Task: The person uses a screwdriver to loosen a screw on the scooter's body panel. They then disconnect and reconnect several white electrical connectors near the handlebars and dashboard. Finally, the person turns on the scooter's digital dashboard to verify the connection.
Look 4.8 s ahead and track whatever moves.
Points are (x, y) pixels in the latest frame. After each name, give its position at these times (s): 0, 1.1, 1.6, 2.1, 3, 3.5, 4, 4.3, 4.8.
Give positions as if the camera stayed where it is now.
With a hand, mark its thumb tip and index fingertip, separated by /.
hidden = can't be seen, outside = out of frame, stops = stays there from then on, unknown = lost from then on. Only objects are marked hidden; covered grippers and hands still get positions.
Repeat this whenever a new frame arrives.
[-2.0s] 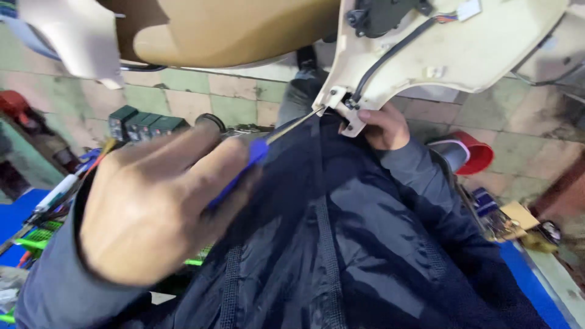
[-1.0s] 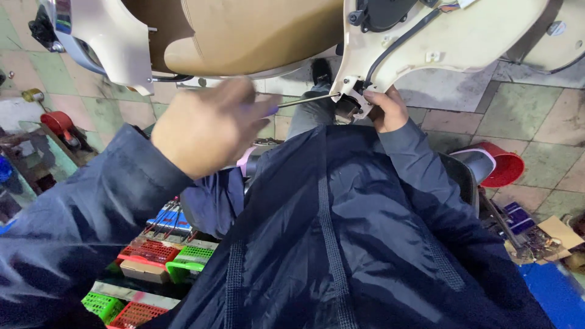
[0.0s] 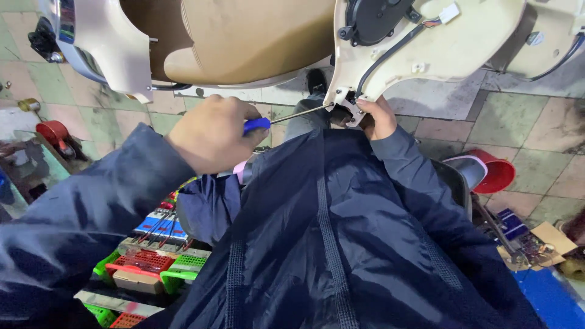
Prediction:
blue-handled screwdriver: (265, 123) (283, 152) (304, 152) (300, 148) (318, 144) (299, 144) (294, 150) (290, 146) (292, 145)
left hand: (263, 134)/(257, 128) (278, 163)/(278, 148) (297, 167)/(291, 151) (304, 157)/(285, 145) (298, 155)/(307, 143) (301, 152)/(290, 156) (287, 162)/(281, 157) (290, 160)/(283, 146) (282, 156)/(284, 143)

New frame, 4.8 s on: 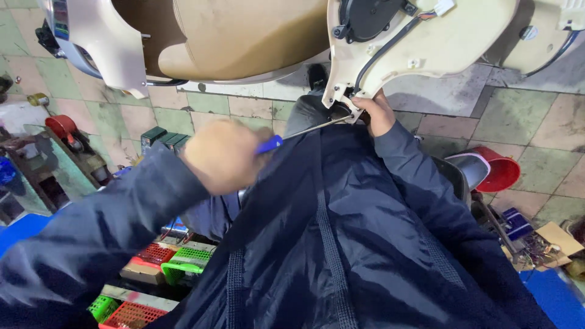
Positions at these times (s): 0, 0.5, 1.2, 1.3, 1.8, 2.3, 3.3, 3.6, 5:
blue-handled screwdriver: (276, 141) (283, 143) (242, 149) (242, 148) (242, 145) (239, 144) (243, 143) (245, 141) (266, 124)
left hand: (265, 152)/(268, 138) (266, 157)/(272, 138) (239, 159)/(239, 145) (238, 159)/(238, 144) (238, 156)/(238, 142) (238, 153)/(238, 142) (239, 154)/(239, 141) (243, 152)/(242, 142) (267, 135)/(261, 109)
right hand: (357, 97)/(366, 77) (356, 96)/(365, 78) (365, 108)/(368, 90) (364, 107)/(367, 89) (360, 105)/(363, 85) (358, 103)/(362, 82) stops

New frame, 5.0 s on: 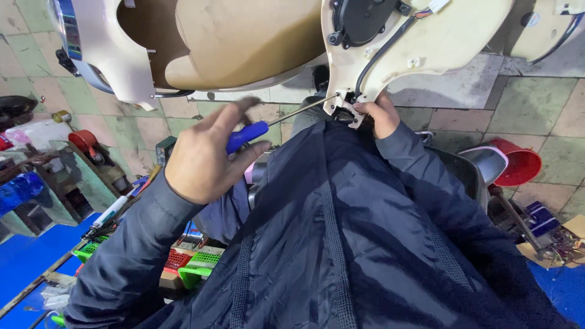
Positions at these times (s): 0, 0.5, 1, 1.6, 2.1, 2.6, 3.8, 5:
blue-handled screwdriver: (261, 128) (261, 133) (259, 130) (274, 120) (259, 119) (259, 124) (257, 123) (298, 21)
cream dashboard panel with black speedometer housing: (405, 25) (405, 27) (404, 28) (406, 26) (404, 26) (398, 27) (406, 28) (449, 9)
left hand: (262, 139)/(255, 113) (258, 135)/(248, 129) (254, 131)/(255, 143) (252, 132)/(262, 116) (258, 119)/(250, 134) (245, 141)/(239, 133) (258, 133)/(253, 126) (313, 15)/(310, 32)
right hand: (356, 102)/(360, 80) (356, 102)/(361, 79) (353, 101)/(360, 78) (360, 99)/(367, 79) (362, 99)/(367, 82) (361, 100)/(366, 84) (358, 98)/(362, 82) (426, 95)/(442, 84)

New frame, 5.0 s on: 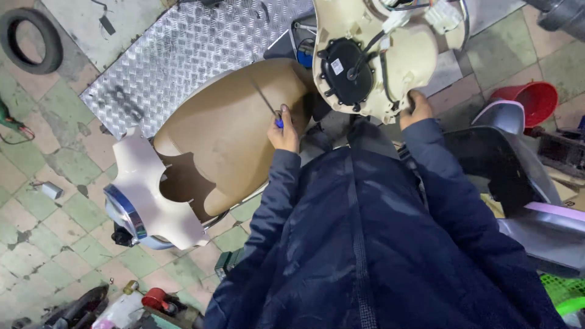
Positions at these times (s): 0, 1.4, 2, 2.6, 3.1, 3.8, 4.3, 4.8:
cream dashboard panel with black speedometer housing: (373, 64) (363, 70) (353, 60) (360, 52) (386, 91) stops
white multi-pin plug on black cable: (393, 22) (393, 22) (393, 22) (383, 44) (375, 64) (427, 65) (463, 72) (501, 75)
small white harness connector: hidden hidden hidden hidden outside (391, 41) (367, 18) outside
left hand: (285, 109)/(289, 119) (340, 125)/(335, 123) (328, 122)/(327, 114) (353, 60)/(355, 47) outside (389, 31)/(397, 30) (391, 27)/(400, 32) (467, 52)/outside
right hand: (403, 106)/(410, 91) (356, 73)/(375, 54) (358, 58)/(368, 58) (356, 59)/(375, 39) (364, 71)/(368, 68) (391, 81)/(398, 73) (424, 85)/(422, 85) (453, 86)/(448, 87)

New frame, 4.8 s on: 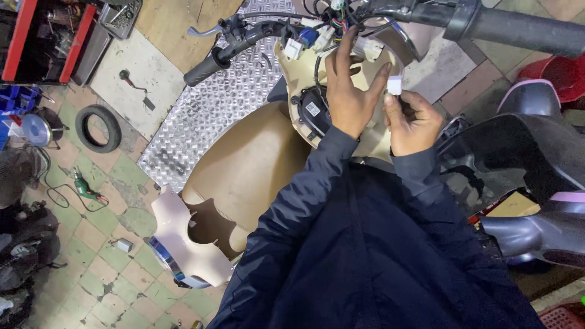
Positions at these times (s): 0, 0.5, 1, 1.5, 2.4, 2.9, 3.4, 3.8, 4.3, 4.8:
white multi-pin plug on black cable: (394, 85) (397, 75) (392, 73) (383, 73) (368, 69) (358, 73) (356, 74) (359, 71) (356, 67) (354, 66)
white socket connector with coloured wires: (369, 48) (350, 52) (345, 52) (349, 54) (356, 56) (360, 49) (347, 54) (358, 59) stops
left hand: (386, 67)/(352, 33) (367, 64)/(348, 34) (357, 60)/(347, 34) (343, 50)/(346, 34) (353, 47)/(344, 51) (337, 50)/(341, 47) (336, 40)/(336, 50) (348, 56)/(348, 45) (349, 58)/(351, 44) (348, 57)/(344, 54)
right hand: (388, 96)/(388, 97) (385, 90)/(384, 93) (381, 90)/(377, 93) (370, 89)/(373, 94) (367, 82)/(365, 93) (369, 81)/(363, 99) (365, 86)/(358, 94) (366, 81)/(361, 96) (363, 80)/(356, 92) (360, 76)/(353, 92)

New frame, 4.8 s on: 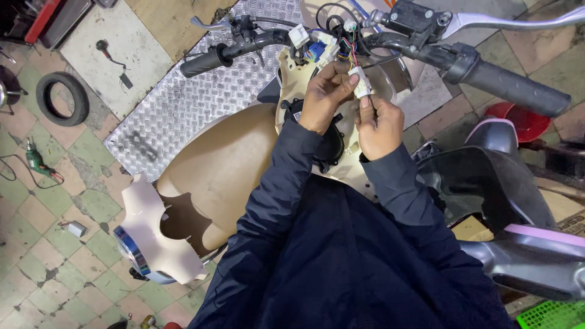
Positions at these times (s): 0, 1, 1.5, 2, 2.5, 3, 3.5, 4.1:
white multi-pin plug on black cable: (363, 90) (357, 89) (356, 91) (375, 108) (373, 104) (381, 111) (375, 133) (385, 121)
left hand: (355, 78)/(352, 74) (349, 68)/(355, 73) (349, 70)/(360, 67) (340, 65)/(345, 76) (341, 63)/(353, 61) (344, 64)/(356, 65) (343, 65)/(357, 64) (367, 116)/(373, 112)
right hand: (364, 97)/(354, 111) (356, 96)/(352, 112) (351, 98)/(355, 103) (373, 121)/(365, 126) (373, 115)/(359, 122) (381, 124)/(362, 123) (373, 141)/(358, 131) (380, 134)/(373, 127)

